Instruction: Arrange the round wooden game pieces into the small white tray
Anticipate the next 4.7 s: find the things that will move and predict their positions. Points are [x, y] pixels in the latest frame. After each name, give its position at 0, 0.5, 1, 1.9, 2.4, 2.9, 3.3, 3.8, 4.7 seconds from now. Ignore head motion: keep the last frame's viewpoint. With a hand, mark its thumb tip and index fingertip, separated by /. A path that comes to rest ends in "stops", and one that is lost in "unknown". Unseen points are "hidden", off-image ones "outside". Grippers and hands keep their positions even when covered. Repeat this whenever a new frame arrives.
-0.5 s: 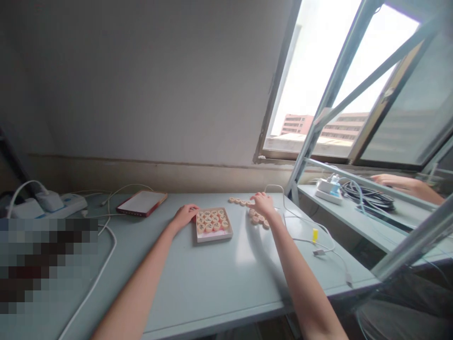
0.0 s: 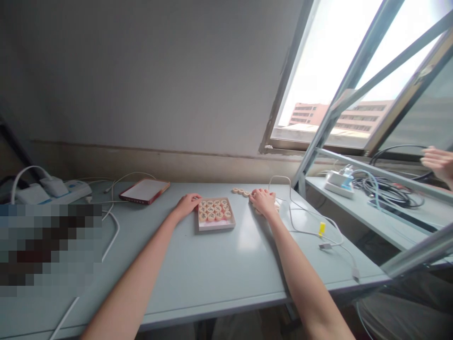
round wooden game piece: [252, 195] [252, 195] [211, 211] [202, 223] stops
round wooden game piece: [246, 194] [246, 194] [246, 194] [246, 194] [246, 194] [245, 195] [227, 205] [215, 218] [210, 222]
right hand: [252, 195]/[254, 195] [250, 195]/[251, 194] [215, 218]/[212, 213] [250, 194]/[250, 194] [259, 196]/[258, 198] [245, 197]/[246, 194] [228, 208]/[227, 204] [216, 218]/[218, 218] [214, 217]/[215, 214]

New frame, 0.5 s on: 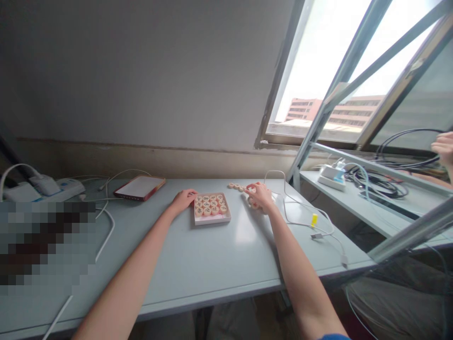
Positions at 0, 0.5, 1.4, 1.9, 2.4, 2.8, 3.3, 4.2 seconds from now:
round wooden game piece: [248, 190] [207, 206] [199, 217] stops
round wooden game piece: [241, 189] [241, 189] [241, 189] [241, 189] [241, 189] [223, 199] [211, 212] [206, 216]
right hand: [246, 189]/[247, 189] [211, 212]/[208, 207] [245, 188]/[246, 188] [255, 190]/[254, 192] [241, 192]/[242, 189] [224, 202]/[223, 199] [212, 212]/[214, 212] [210, 211]/[211, 208]

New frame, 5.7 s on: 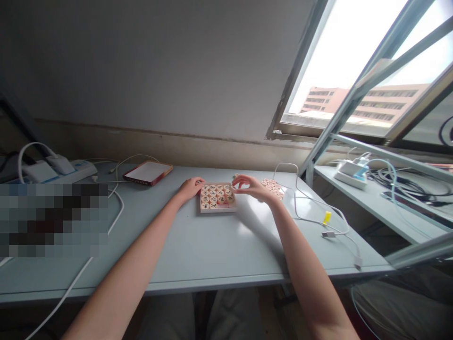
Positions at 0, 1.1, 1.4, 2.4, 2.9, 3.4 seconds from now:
round wooden game piece: [233, 187] [221, 203] stops
round wooden game piece: [237, 176] [237, 176] [237, 176] [236, 177] [232, 181] [232, 200]
right hand: [235, 191]/[233, 186] [226, 200]/[232, 202] [228, 201]/[230, 202] [240, 180]/[238, 175] [235, 185]/[235, 182] [234, 207]/[231, 200]

